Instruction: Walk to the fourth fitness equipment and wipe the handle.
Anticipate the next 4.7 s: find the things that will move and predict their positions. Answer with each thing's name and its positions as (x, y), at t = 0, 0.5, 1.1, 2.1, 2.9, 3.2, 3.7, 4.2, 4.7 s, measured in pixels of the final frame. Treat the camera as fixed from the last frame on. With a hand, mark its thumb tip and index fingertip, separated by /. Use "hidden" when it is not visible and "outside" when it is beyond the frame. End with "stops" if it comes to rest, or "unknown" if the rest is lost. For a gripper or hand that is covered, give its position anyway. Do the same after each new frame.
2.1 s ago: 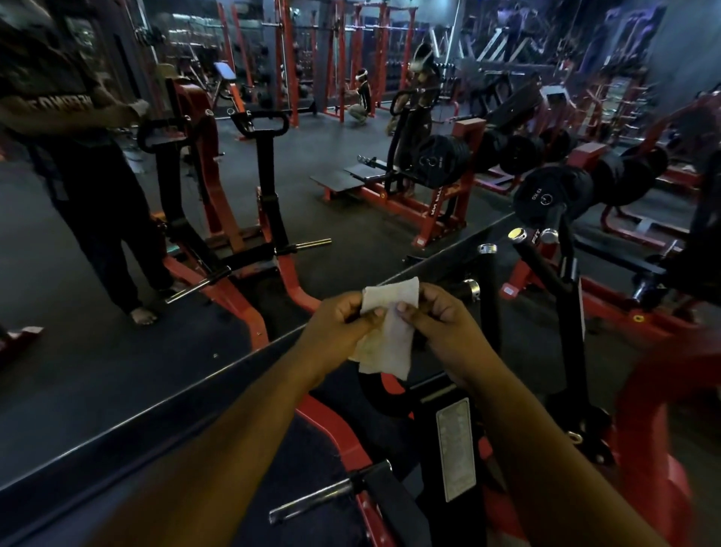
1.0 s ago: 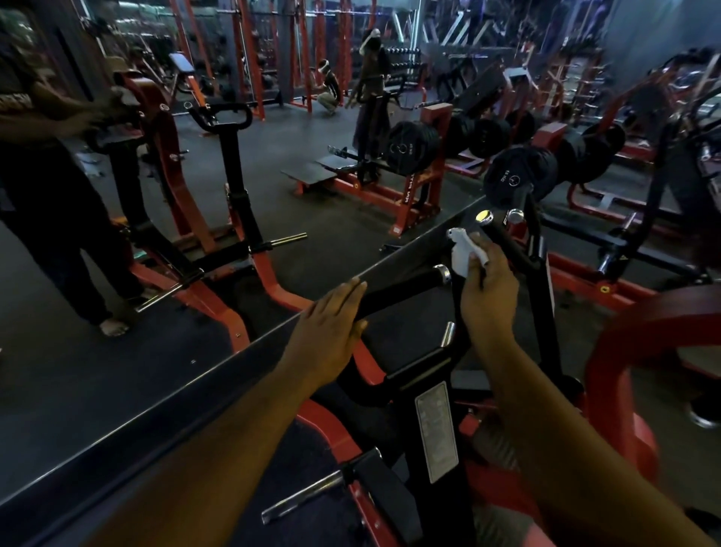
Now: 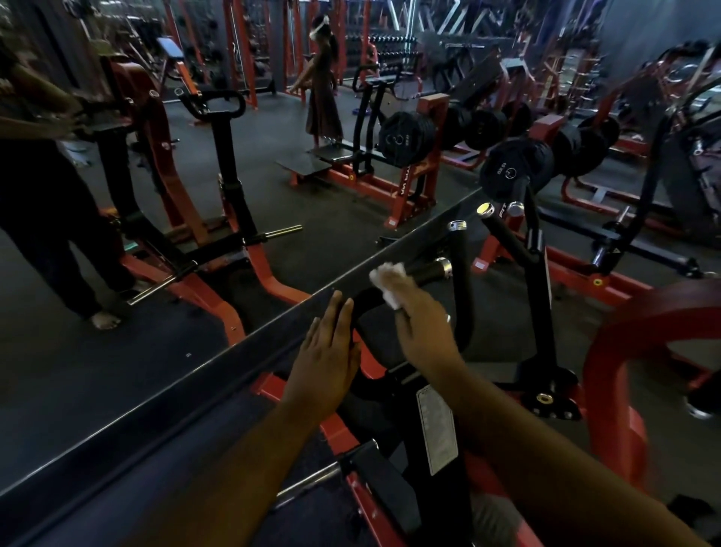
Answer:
white wet wipe: (390, 283) (379, 298) (413, 298) (393, 355) (372, 377) (396, 375) (382, 387) (393, 283) (397, 274)
left hand: (356, 343)/(346, 300) (355, 348)/(343, 303) (357, 361)/(340, 310) (335, 345)/(339, 302) (352, 344)/(353, 300) (352, 344)/(354, 301) (352, 343)/(353, 301) (345, 357)/(343, 311) (332, 363)/(331, 320)
right hand: (395, 301)/(377, 273) (384, 320)/(371, 287) (418, 295)/(416, 272) (403, 378)/(396, 348) (380, 394)/(363, 368) (412, 386)/(398, 358) (399, 407)/(378, 377) (395, 303)/(391, 270) (396, 291)/(388, 264)

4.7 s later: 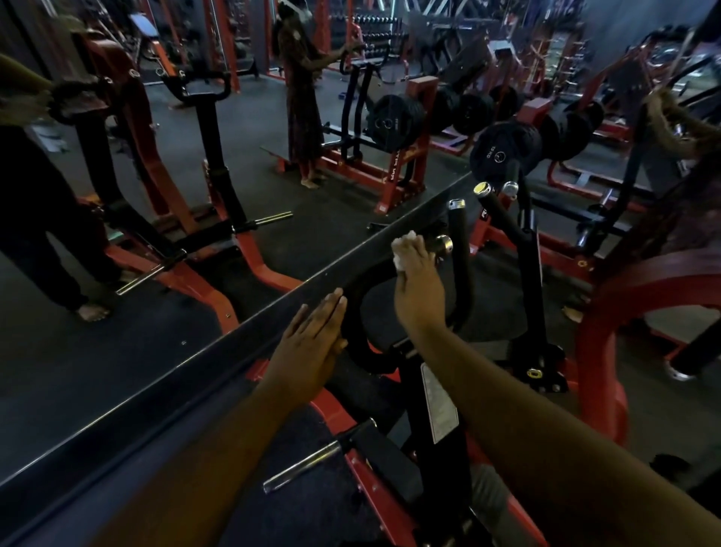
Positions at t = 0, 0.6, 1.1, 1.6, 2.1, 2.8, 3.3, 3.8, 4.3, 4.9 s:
white wet wipe: (402, 250) (363, 365) (389, 359) (460, 320) (464, 235) (456, 236) (488, 230) (489, 316) (501, 188) (539, 239)
left hand: (341, 338)/(340, 296) (347, 323)/(347, 284) (370, 319)/(371, 272) (394, 302)/(396, 253) (438, 261)/(436, 225) (438, 259)/(435, 227) (438, 258)/(435, 228) (454, 258)/(446, 218) (488, 207)/(493, 173) (483, 211)/(494, 178)
right hand: (401, 267)/(393, 241) (380, 387)/(358, 373) (394, 378)/(382, 352) (461, 338)/(453, 312) (460, 262)/(453, 235) (463, 263)/(448, 254) (493, 228)/(485, 221) (489, 314)/(480, 299) (503, 199)/(499, 182) (539, 245)/(538, 235)

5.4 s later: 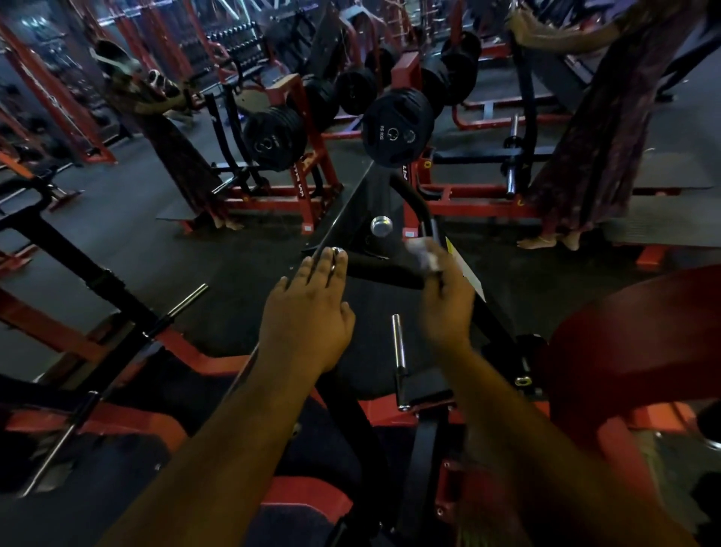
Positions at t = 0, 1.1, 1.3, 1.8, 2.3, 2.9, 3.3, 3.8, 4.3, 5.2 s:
white wet wipe: (424, 253) (378, 257) (367, 268) (357, 274) (357, 256) (374, 267) (410, 261) (422, 179) (429, 232) (365, 250)
left hand: (346, 296)/(338, 241) (348, 300)/(335, 244) (337, 301)/(335, 248) (290, 324)/(296, 264) (316, 282)/(330, 237) (337, 275)/(358, 243) (386, 208)/(398, 184) (400, 182)/(406, 158) (397, 178)/(407, 158) (385, 194)/(394, 175)
right hand: (428, 269)/(422, 245) (381, 260)/(375, 247) (367, 270)/(358, 258) (357, 278)/(355, 253) (358, 267)/(352, 248) (371, 273)/(363, 257) (415, 276)/(410, 263) (424, 189)/(423, 168) (429, 246)/(433, 224) (364, 261)/(357, 246)

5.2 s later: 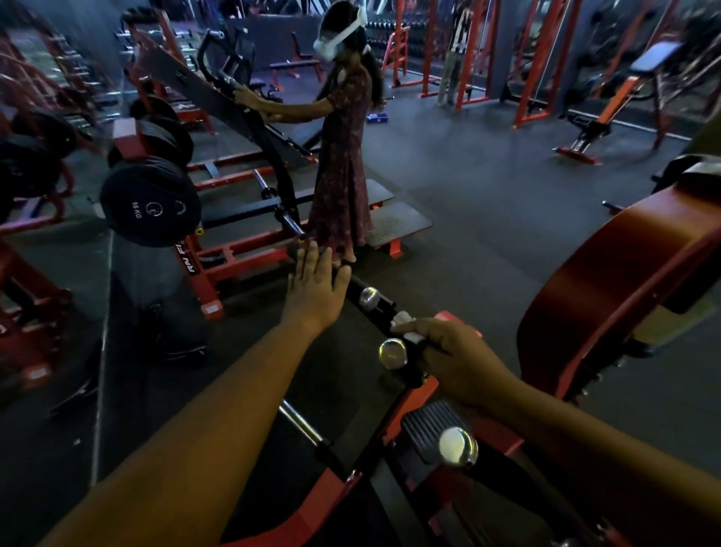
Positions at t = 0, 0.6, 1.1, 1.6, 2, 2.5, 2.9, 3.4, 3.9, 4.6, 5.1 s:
white wet wipe: (406, 327) (317, 255) (331, 234) (348, 236) (320, 252) (315, 246) (329, 240) (316, 230) (317, 242) (319, 257) hidden
left hand: (345, 267)/(327, 246) (345, 289)/(310, 253) (349, 293)/(307, 258) (344, 264)/(298, 239) (343, 265)/(299, 236) stops
right hand: (412, 339)/(391, 328) (322, 259)/(300, 255) (338, 236)/(313, 228) (354, 247)/(336, 232) (332, 266)/(331, 264) (325, 265)/(323, 254) (340, 259)/(330, 244) (322, 233)/(314, 221) (339, 275)/(337, 272) (337, 273)/(330, 259) (321, 250)/(317, 246)

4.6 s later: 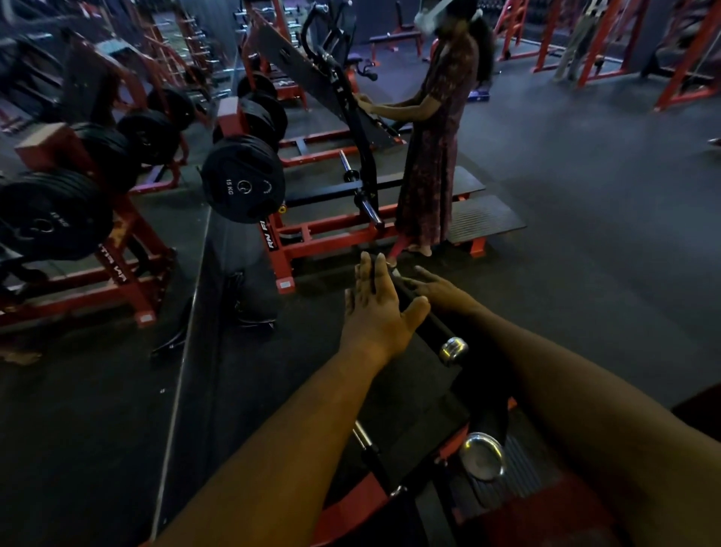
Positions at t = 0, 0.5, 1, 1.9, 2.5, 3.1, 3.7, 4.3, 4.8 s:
white wet wipe: (394, 272) hidden hidden (509, 410) (510, 378) outside outside hidden hidden
left hand: (425, 299)/(379, 252) (424, 297)/(379, 250) (421, 293)/(377, 250) (509, 412)/(477, 347) (510, 464)/(488, 398) outside unknown
right hand: (413, 294)/(407, 275) (398, 267)/(394, 260) (393, 255)/(378, 257) (507, 408)/(480, 369) (512, 388)/(504, 370) outside unknown

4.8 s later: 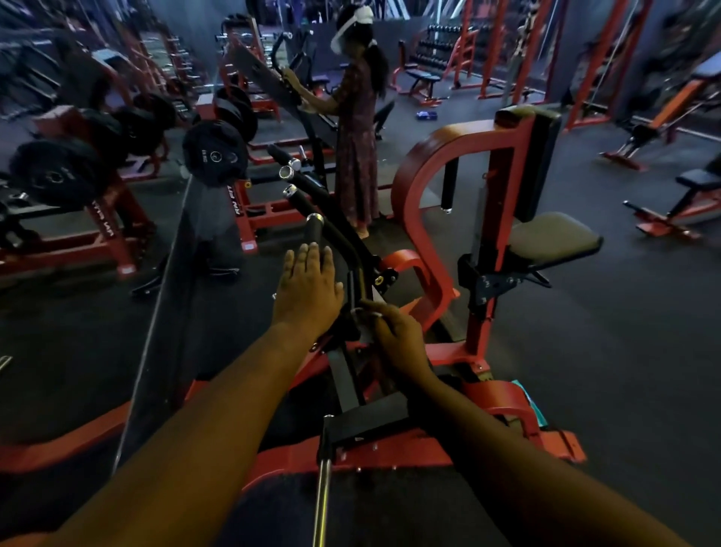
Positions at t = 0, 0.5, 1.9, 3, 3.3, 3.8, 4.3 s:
white wet wipe: (362, 316) (448, 268) (462, 169) hidden hidden hidden hidden
left hand: (339, 281)/(323, 244) (420, 254)/(403, 217) (455, 142)/(446, 127) stops
right hand: (375, 317)/(362, 303) (451, 271)/(452, 267) (458, 172)/(451, 173) (439, 175)/(439, 175) (436, 191)/(441, 186) (433, 177)/(453, 164) (442, 169)/(442, 168)

